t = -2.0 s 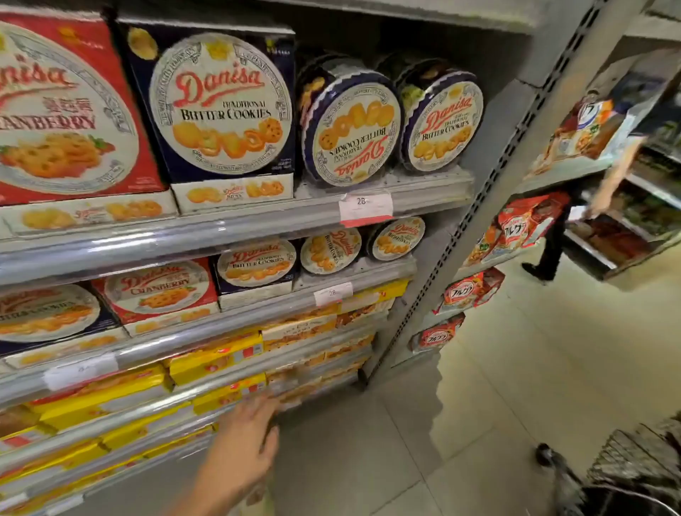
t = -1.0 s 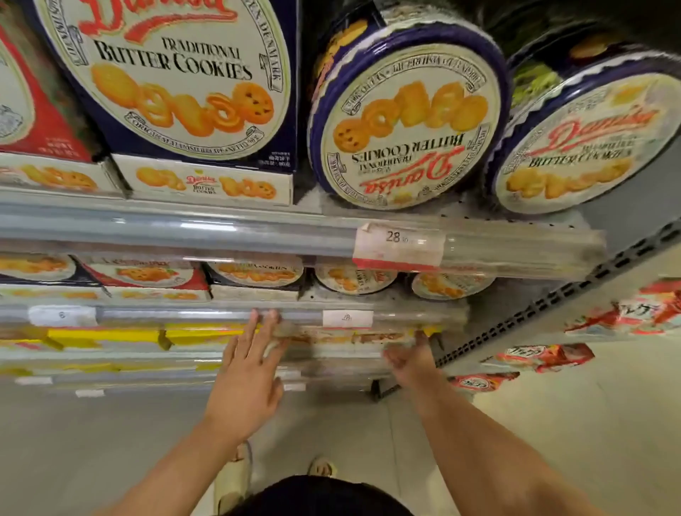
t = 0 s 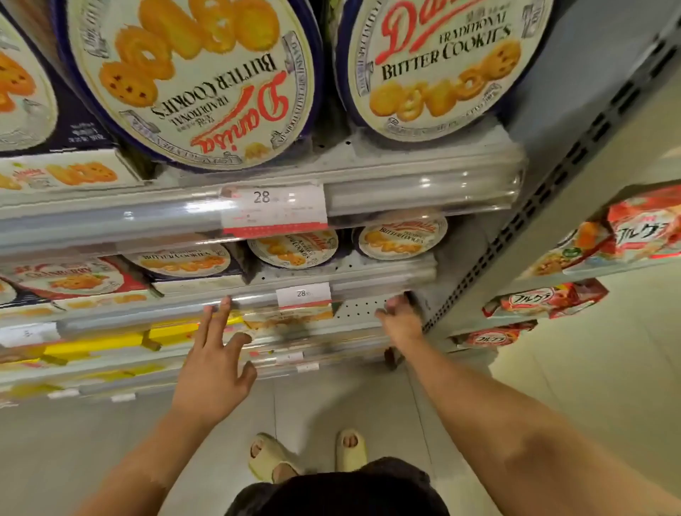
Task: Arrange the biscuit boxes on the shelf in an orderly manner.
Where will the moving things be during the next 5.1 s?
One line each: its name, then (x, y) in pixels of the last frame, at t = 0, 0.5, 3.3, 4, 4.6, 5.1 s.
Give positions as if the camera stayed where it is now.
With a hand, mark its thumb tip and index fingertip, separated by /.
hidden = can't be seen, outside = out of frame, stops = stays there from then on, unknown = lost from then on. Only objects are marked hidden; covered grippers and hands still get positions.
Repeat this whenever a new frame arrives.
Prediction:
yellow Nabati wafer box: hidden hidden hidden (362, 313) (332, 385) (304, 425)
cream and brown Lila wafer box: hidden hidden hidden (305, 337) (313, 411) (293, 421)
left hand: (252, 370)/(248, 351) (247, 363)/(242, 326) unknown
right hand: (372, 312)/(381, 313) (380, 329)/(389, 316) unknown

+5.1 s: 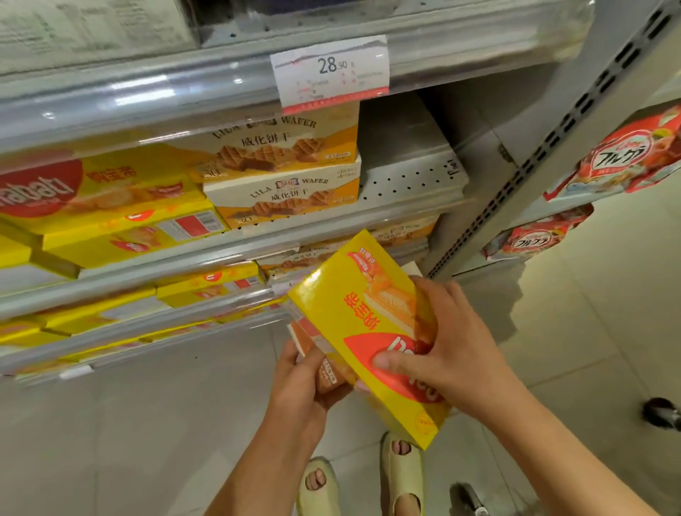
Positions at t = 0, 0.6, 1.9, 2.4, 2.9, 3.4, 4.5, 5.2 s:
yellow Nabati wafer box: (370, 335) (355, 359) (314, 393) (320, 379) (317, 341) (357, 294) (415, 255) (422, 228)
cream and brown Lila wafer box: (317, 356) (281, 336) (341, 315) (355, 311) (453, 210) (464, 175) (436, 154) (429, 168)
left hand: (332, 340)/(329, 328) (257, 345)/(265, 335) (257, 327)/(282, 320) (280, 338)/(294, 337) (306, 338)/(291, 294) (366, 313)/(385, 223) (423, 272)/(421, 196) (427, 260)/(415, 190)
right hand: (378, 367)/(401, 277) (350, 371)/(366, 344) (361, 347)/(361, 317) (397, 327)/(379, 299) (486, 236)/(500, 204) (508, 204)/(536, 163) (480, 171)/(517, 129) (477, 177)/(491, 153)

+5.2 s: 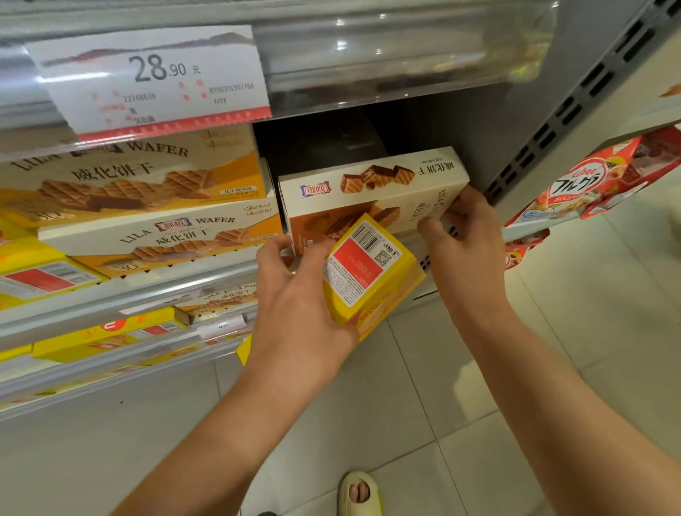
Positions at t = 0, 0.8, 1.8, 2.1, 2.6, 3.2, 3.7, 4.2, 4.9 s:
yellow Nabati wafer box: (356, 282) (346, 282) outside hidden hidden hidden hidden hidden hidden
cream and brown Lila wafer box: (372, 197) (368, 188) (353, 199) stops
left hand: (363, 321)/(347, 234) (361, 312)/(340, 229) outside/(327, 428) unknown
right hand: (423, 217)/(441, 185) (415, 216)/(438, 179) outside/(431, 415) unknown

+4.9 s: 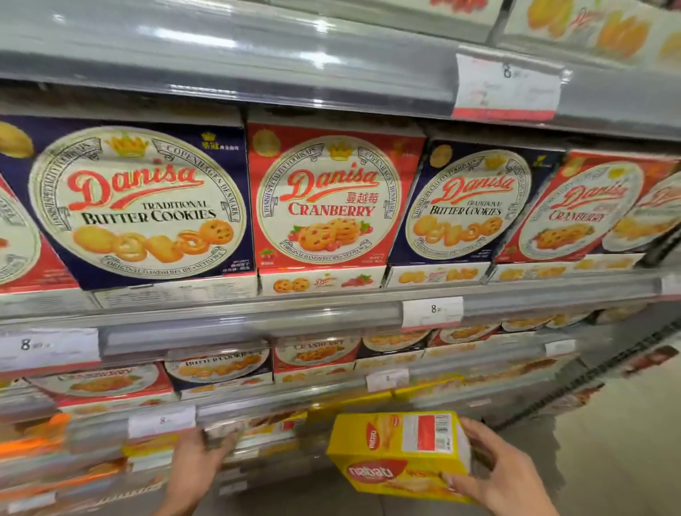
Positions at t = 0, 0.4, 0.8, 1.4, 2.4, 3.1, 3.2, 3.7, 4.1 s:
yellow Nabati wafer box: (399, 453) (402, 462) (388, 478) (280, 482) (240, 443) (240, 431) stops
white chocolate wafer box: (255, 426) (250, 431) outside outside (245, 488) (248, 477) (248, 470) (241, 474) (252, 476)
left hand: (240, 435)/(222, 445) (229, 460)/(214, 434) outside outside/(250, 512) (229, 491)/(223, 464) (235, 477)/(227, 452) (233, 468)/(225, 446) (230, 473)/(222, 448) (230, 476)/(222, 462)
right hand: (441, 497)/(452, 430) (443, 505)/(446, 431) (431, 510)/(419, 441) (316, 495)/(327, 437) (285, 444)/(297, 414) (281, 439)/(297, 421) (280, 441)/(294, 419) (292, 437)/(296, 407) (332, 496)/(333, 475)

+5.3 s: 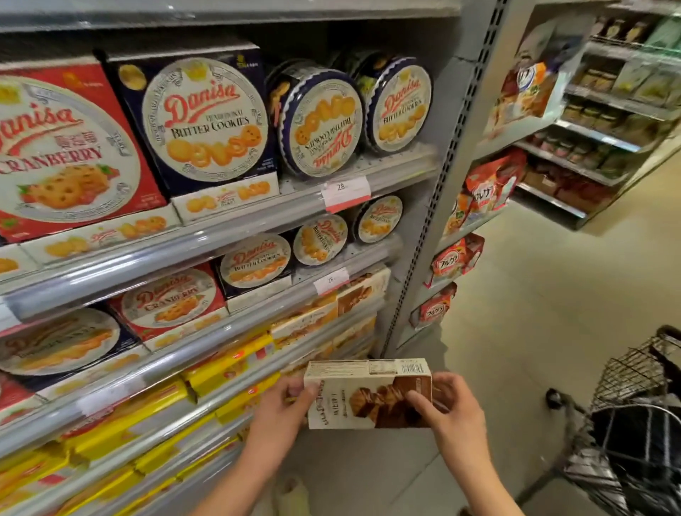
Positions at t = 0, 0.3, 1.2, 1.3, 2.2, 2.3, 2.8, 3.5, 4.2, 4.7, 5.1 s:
white chocolate wafer box: (368, 394) (400, 361) (367, 308) (365, 306) (357, 306) (355, 306) (372, 291) stops
red Danisa cranberry cookie box: (168, 301) (168, 301) (168, 301) (168, 301) (168, 301) (168, 301) (168, 301) (168, 301) (168, 301) (170, 307) (208, 356)
left hand: (315, 386)/(314, 391) (357, 335)/(354, 338) (367, 291)/(361, 291) (369, 288)/(355, 286) (364, 287)/(347, 284) (362, 289)/(348, 287) (335, 335)/(322, 325) (181, 406)/(125, 385) (152, 434)/(96, 393) (157, 424)/(94, 389) (153, 432)/(98, 391)
right hand: (408, 401)/(424, 387) (435, 346)/(437, 339) (411, 267)/(409, 264) (410, 272)/(406, 258) (401, 263)/(396, 247) (404, 264)/(398, 248) (376, 290)/(353, 268) (350, 315)/(338, 278) (208, 309)/(189, 268) (207, 299)/(190, 275) (253, 353)/(222, 328)

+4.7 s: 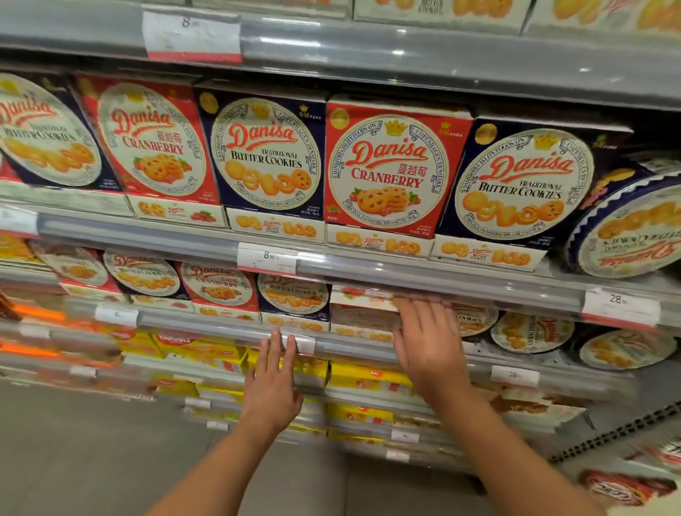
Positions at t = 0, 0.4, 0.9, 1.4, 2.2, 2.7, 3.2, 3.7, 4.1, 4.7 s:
red Danisa cranberry cookie box: (367, 311) (370, 369) (334, 381) (304, 385) (278, 341) (196, 301) (128, 277) (135, 278) stops
blue Danisa butter cookie box: (142, 277) (142, 277) (142, 277) (142, 277) (142, 280) (149, 362) (142, 377) (145, 374) (146, 376) (155, 370)
left hand: (305, 390)/(288, 334) (300, 394)/(289, 337) (223, 332)/(230, 299) (195, 303)/(196, 272) (125, 302)/(108, 257) (115, 384)/(107, 354) (116, 370)/(125, 351) (117, 371)/(130, 347) (119, 374)/(129, 353) (132, 371)/(142, 343)
right hand: (403, 326)/(403, 299) (412, 400)/(402, 361) (343, 410)/(351, 374) (316, 420)/(312, 373) (294, 368)/(287, 326) (204, 322)/(197, 286) (134, 297)/(121, 265) (149, 290)/(144, 265) (154, 268)/(160, 262) (170, 352)/(168, 325)

